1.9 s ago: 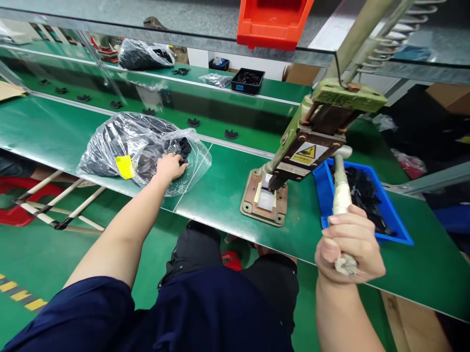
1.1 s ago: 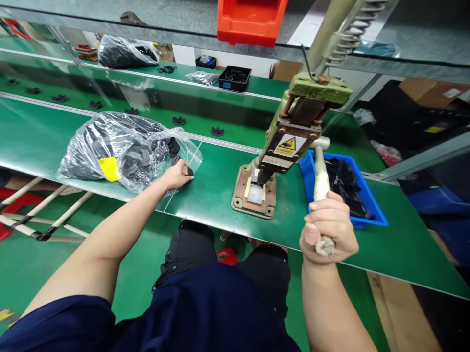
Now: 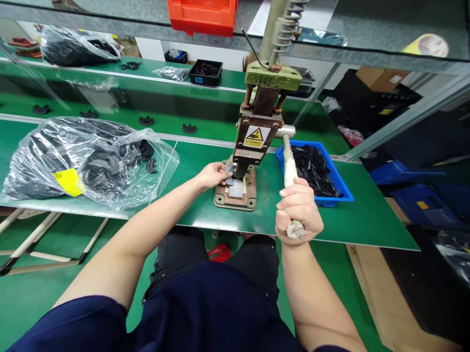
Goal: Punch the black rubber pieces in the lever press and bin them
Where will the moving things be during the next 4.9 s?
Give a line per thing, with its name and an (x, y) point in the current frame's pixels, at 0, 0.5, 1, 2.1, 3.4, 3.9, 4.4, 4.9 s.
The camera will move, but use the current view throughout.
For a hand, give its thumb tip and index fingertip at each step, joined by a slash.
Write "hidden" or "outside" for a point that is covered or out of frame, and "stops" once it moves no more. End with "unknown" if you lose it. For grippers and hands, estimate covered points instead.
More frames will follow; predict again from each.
curved black rubber piece: hidden hidden hidden (149, 161) (220, 180) (227, 178) stops
left hand: (237, 174)/(227, 173) (242, 178)/(235, 175) (240, 176)/(233, 174) (158, 163)/(148, 162) (230, 176)/(224, 179) (235, 173)/(232, 170) (235, 180)/(233, 173) (229, 179)/(233, 173)

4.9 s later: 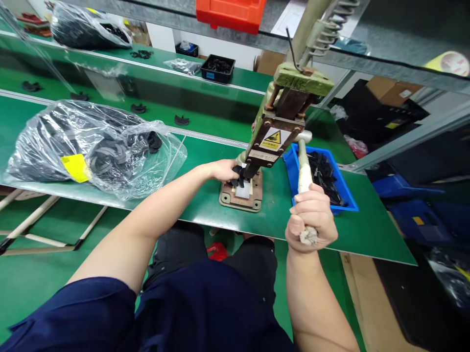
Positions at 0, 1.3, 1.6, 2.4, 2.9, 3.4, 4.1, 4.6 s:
press lever handle: (305, 179) (302, 178) (301, 177) (301, 178) (301, 177) (380, 127) (400, 133) (400, 133)
curved black rubber piece: (242, 177) (242, 177) (242, 177) (242, 177) (239, 176) (234, 176) (229, 216) (240, 219)
curved black rubber piece: (236, 175) (237, 169) (237, 169) (235, 172) (233, 178) (226, 180) (219, 215) (236, 223)
left hand: (237, 179)/(241, 173) (241, 175)/(241, 171) (239, 176)/(240, 172) (239, 178)/(240, 176) (240, 176)/(239, 179) (239, 172)/(235, 176) (232, 207)/(225, 208) (242, 209)/(224, 216)
right hand: (293, 216)/(293, 221) (293, 213)/(295, 220) (292, 214)/(294, 220) (294, 214)/(293, 219) (294, 214)/(294, 220) (396, 135)/(432, 84) (235, 217)/(236, 213) (241, 222)/(238, 219)

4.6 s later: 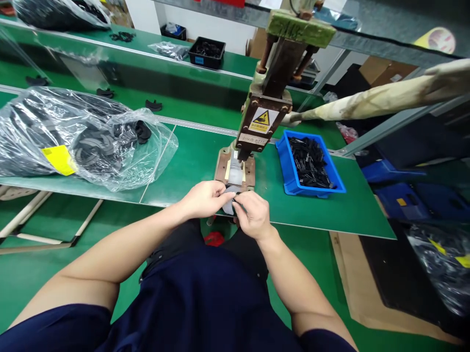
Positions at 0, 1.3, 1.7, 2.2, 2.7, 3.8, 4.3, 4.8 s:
curved black rubber piece: (232, 200) (243, 204) (228, 194) (202, 121) (205, 104) stops
curved black rubber piece: (227, 203) (230, 203) (217, 191) (199, 117) (205, 104) stops
thin black strip: hidden hidden hidden hidden hidden (313, 165) (251, 199) (246, 207)
left hand: (235, 194)/(218, 201) (244, 195)/(232, 200) (233, 194)/(227, 191) (205, 126)/(202, 128) (208, 142)/(205, 142) (209, 159)/(204, 160) (244, 209)/(248, 195) (242, 216)/(246, 206)

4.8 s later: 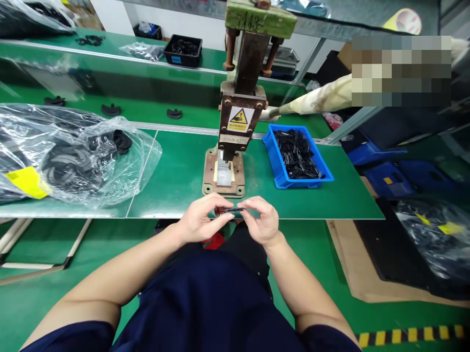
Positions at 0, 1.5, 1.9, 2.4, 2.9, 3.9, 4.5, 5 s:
press lever handle: (338, 95) (289, 149) (277, 155) stops
thin black strip: (233, 209) (225, 166) stops
curved black rubber piece: hidden hidden hidden (123, 137) (128, 138) (217, 158) (220, 162) (224, 164)
left hand: (230, 219)/(233, 208) (221, 166)/(224, 169) (207, 161)/(210, 159) (134, 142)/(121, 138) (136, 147)/(134, 148) (224, 162)/(214, 163) (229, 165)/(220, 163) (150, 144)/(147, 143)
right hand: (242, 212)/(247, 202) (282, 183)/(287, 194) (264, 196)/(268, 203) stops

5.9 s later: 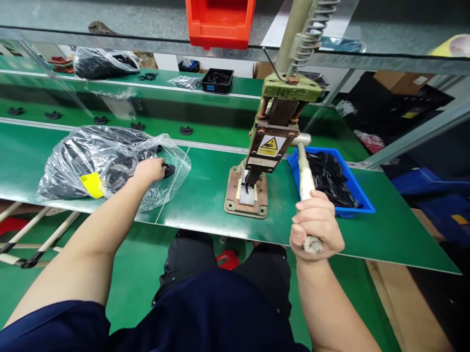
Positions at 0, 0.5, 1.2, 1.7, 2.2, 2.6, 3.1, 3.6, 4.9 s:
press lever handle: (306, 182) (304, 183) (303, 183) (304, 182) (303, 182) (379, 132) (386, 134) stops
thin black strip: (248, 186) (248, 186) (248, 186) (248, 186) (248, 186) (244, 191) (254, 222) (255, 221) hidden
curved black rubber piece: (248, 184) (248, 184) (248, 184) (248, 184) (248, 184) (242, 191) (249, 223) (251, 225) (215, 134)
curved black rubber piece: (168, 170) (230, 186) (235, 181) (236, 182) (235, 183) (227, 193) (227, 229) (237, 228) (215, 134)
left hand: (165, 169)/(162, 166) (239, 182)/(233, 183) (241, 182)/(235, 182) (244, 182)/(236, 182) (244, 182)/(238, 185) (241, 187)/(231, 191) (250, 216)/(237, 217) (252, 214)/(239, 215) (220, 143)/(219, 148)
right hand: (292, 223)/(297, 230) (292, 222)/(296, 229) (295, 224)/(296, 230) (295, 224)/(297, 230) (298, 222)/(301, 229) (335, 159)/(394, 123) (246, 220)/(248, 218) (252, 225)/(252, 218) (280, 228)/(278, 220)

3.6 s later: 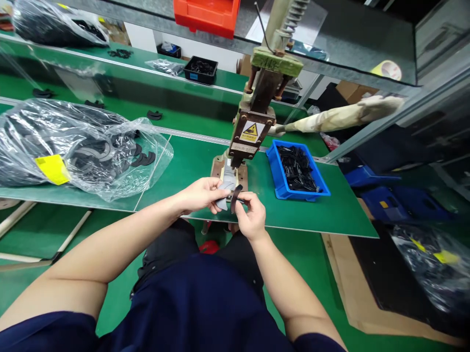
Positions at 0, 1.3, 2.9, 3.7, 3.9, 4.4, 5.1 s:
curved black rubber piece: (236, 198) (202, 118) (202, 118) (198, 123) (199, 122) (191, 125) (191, 125)
curved black rubber piece: (225, 197) (202, 118) (202, 118) (198, 123) (199, 122) (191, 125) (191, 125)
thin black strip: hidden hidden hidden hidden (298, 185) (258, 204) (221, 260)
left hand: (236, 192)/(224, 195) (205, 131)/(203, 135) (209, 158)/(210, 154) (202, 130)/(193, 120) (206, 132)/(201, 125) (207, 161)/(204, 151) (214, 266)/(218, 260)
right hand: (235, 203)/(235, 198) (259, 207)/(257, 201) (287, 173)/(292, 173) unknown

